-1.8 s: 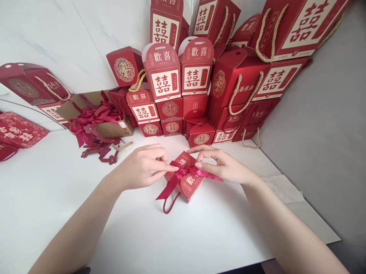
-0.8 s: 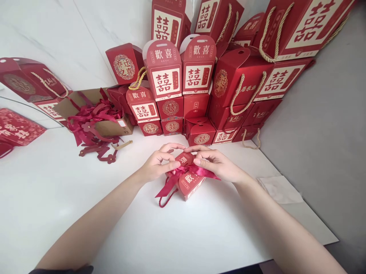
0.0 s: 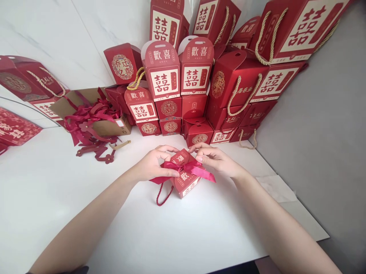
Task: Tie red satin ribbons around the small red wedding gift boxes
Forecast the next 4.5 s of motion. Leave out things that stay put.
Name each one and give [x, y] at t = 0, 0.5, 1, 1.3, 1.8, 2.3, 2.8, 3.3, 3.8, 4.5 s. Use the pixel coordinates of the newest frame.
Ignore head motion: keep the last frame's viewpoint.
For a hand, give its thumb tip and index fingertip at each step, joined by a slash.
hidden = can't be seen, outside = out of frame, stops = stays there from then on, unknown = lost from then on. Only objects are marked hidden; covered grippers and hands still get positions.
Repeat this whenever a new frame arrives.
small red gift box with printed characters: [184, 174] [182, 175] [183, 178] [183, 179] [181, 179] [182, 177] [180, 177] [177, 170] [177, 166] [178, 177]
red satin ribbon bow: [182, 169] [179, 167] [181, 170] [181, 171] [181, 173] [180, 170] [176, 169] [165, 171] [176, 166] [175, 169]
left hand: [179, 174]/[174, 171] [174, 164]/[156, 169] [177, 166]/[159, 168] [178, 177]/[162, 171] [175, 179]/[161, 172] [172, 167]/[159, 171] [171, 165]/[155, 169] [172, 160]/[159, 170] [174, 164]/[155, 167] [181, 173]/[156, 170]
right hand: [197, 157]/[198, 162] [203, 178]/[214, 189] [213, 193]/[219, 200] [209, 156]/[205, 158] [193, 170]/[202, 175] [196, 162]/[199, 166] [200, 178]/[212, 189] [179, 186]/[178, 182] [166, 198]/[154, 185] [205, 161]/[196, 163]

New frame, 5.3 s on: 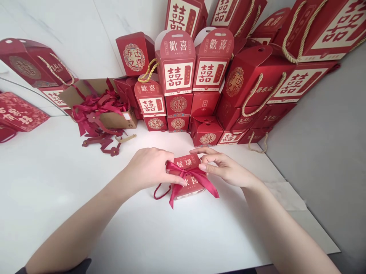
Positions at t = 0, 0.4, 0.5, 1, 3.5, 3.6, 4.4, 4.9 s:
small red gift box with printed characters: [188, 177] [186, 176] [184, 176] [177, 175] outside stops
red satin ribbon bow: [184, 173] [184, 171] [183, 170] [176, 169] outside stops
small red gift box with gold emblem: [206, 132] [206, 132] [206, 132] [206, 132] [203, 131] [201, 130] [185, 149] [184, 140]
long red satin ribbon: hidden hidden hidden hidden hidden hidden [91, 112] [16, 40]
left hand: [186, 183]/[163, 172] [186, 182]/[160, 171] [183, 177]/[159, 172] [178, 189]/[183, 155] [105, 121]/[100, 118] [100, 119]/[96, 117] [110, 122]/[115, 116] outside
right hand: [199, 166]/[203, 176] [200, 162]/[200, 171] [205, 155]/[199, 159] [209, 186]/[198, 189] [208, 139]/[204, 137] [208, 133]/[208, 128] [191, 150]/[188, 147] [191, 132]/[184, 132]

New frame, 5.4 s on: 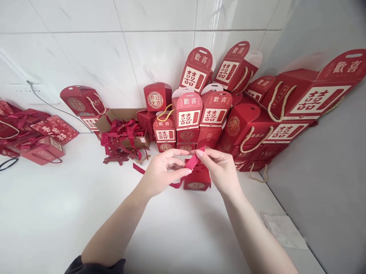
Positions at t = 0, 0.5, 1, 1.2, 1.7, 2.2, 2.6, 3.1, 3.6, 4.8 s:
small red gift box with gold emblem: [197, 177] [197, 177] [199, 172] [199, 173] [185, 168] [184, 171] [184, 171] [182, 175] stops
long red satin ribbon: [188, 165] [212, 171] [252, 200] [231, 203] [226, 202] [222, 198] [221, 198] [218, 198] [207, 201] [208, 200]
left hand: [192, 171]/[189, 156] [189, 201]/[183, 207] [196, 179]/[193, 170] [198, 181]/[196, 165] [189, 173]/[185, 174] [190, 165]/[189, 171] [188, 162]/[185, 170] [182, 156]/[180, 160] [175, 160]/[179, 163] [174, 162]/[179, 160]
right hand: [198, 152]/[193, 158] [249, 134]/[244, 135] [318, 144]/[324, 119] [220, 161]/[219, 136] [197, 168]/[195, 149] [193, 168]/[188, 150] [192, 168]/[186, 152] [186, 166]/[183, 158] [192, 159]/[187, 159] [187, 165]/[181, 166]

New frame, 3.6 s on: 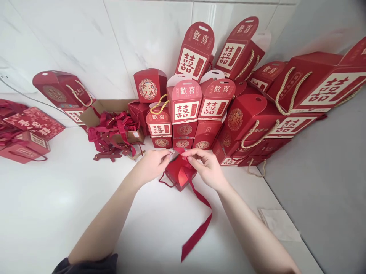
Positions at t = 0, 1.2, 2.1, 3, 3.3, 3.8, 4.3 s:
small red gift box with gold emblem: [180, 173] [181, 175] [181, 176] [183, 175] [183, 175] [179, 183] [180, 185]
long red satin ribbon: [205, 202] [206, 200] [206, 199] [174, 160] [171, 161] [171, 175] [178, 174]
left hand: [171, 158]/[175, 160] [169, 160]/[175, 157] [173, 156]/[176, 162] [121, 137]/[129, 137] [102, 138]/[102, 147] [72, 163]/[79, 168] [177, 161]/[172, 161]
right hand: [189, 157]/[183, 156] [184, 163]/[177, 163] [184, 165]/[176, 166] [200, 183]/[204, 185] [208, 171]/[205, 179] [234, 152]/[231, 153] [206, 155]/[202, 156]

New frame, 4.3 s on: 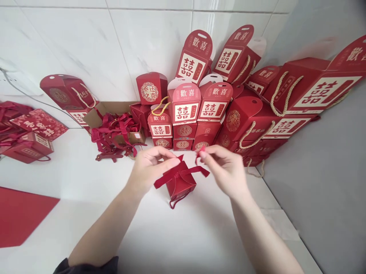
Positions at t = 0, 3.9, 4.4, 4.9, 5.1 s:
small red gift box with gold emblem: [180, 181] [195, 254] [202, 249] stops
long red satin ribbon: [178, 172] [190, 248] [197, 233] [201, 213] [200, 213]
open red paper gift box: hidden [154, 218] [177, 183] [205, 153] [211, 154]
open red floral gift box: hidden [125, 220] [158, 180] [189, 154] [193, 154]
open red floral gift box: hidden [103, 205] [144, 159] [173, 153] [173, 153]
open red paper gift box: hidden [71, 197] [154, 155] stops
left hand: [177, 159]/[172, 160] [155, 245]/[91, 245] [169, 196]/[154, 177] [196, 171]/[183, 155] [178, 173]/[167, 160]
right hand: [204, 154]/[201, 155] [186, 224]/[184, 230] [195, 208]/[196, 215] [205, 186]/[204, 189] [204, 192]/[200, 191]

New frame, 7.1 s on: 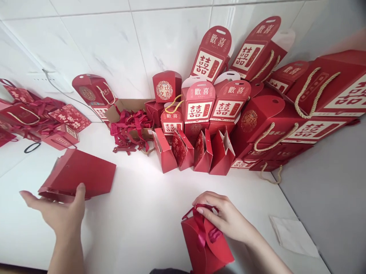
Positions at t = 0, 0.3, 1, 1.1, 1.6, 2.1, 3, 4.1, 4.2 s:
small red gift box with gold emblem: [206, 242] [207, 243] [207, 244] [208, 245] [210, 242] [216, 226] [211, 220] [209, 217] [209, 217]
long red satin ribbon: [200, 224] [201, 224] [202, 219] [205, 218] [216, 213] [226, 175] [213, 164] [222, 172] [220, 172]
open red paper gift box: [85, 174] [121, 169] [146, 147] stops
open red paper gift box: [55, 183] [99, 172] [131, 146] [129, 148] stops
left hand: [89, 187]/[26, 192] [117, 183]/[102, 177] [150, 160]/[126, 145] [156, 173]/[146, 159] [210, 247]/[209, 193] [213, 190]/[220, 179] [209, 165]/[212, 170] [219, 181]/[222, 182] [219, 179]/[219, 180]
right hand: [201, 207]/[197, 213] [201, 208]/[197, 213] [207, 203]/[203, 207] [213, 203]/[209, 204] [225, 199]/[222, 202] [236, 149]/[232, 157] [229, 151]/[221, 150] [236, 159]/[232, 170] [232, 162]/[230, 169]

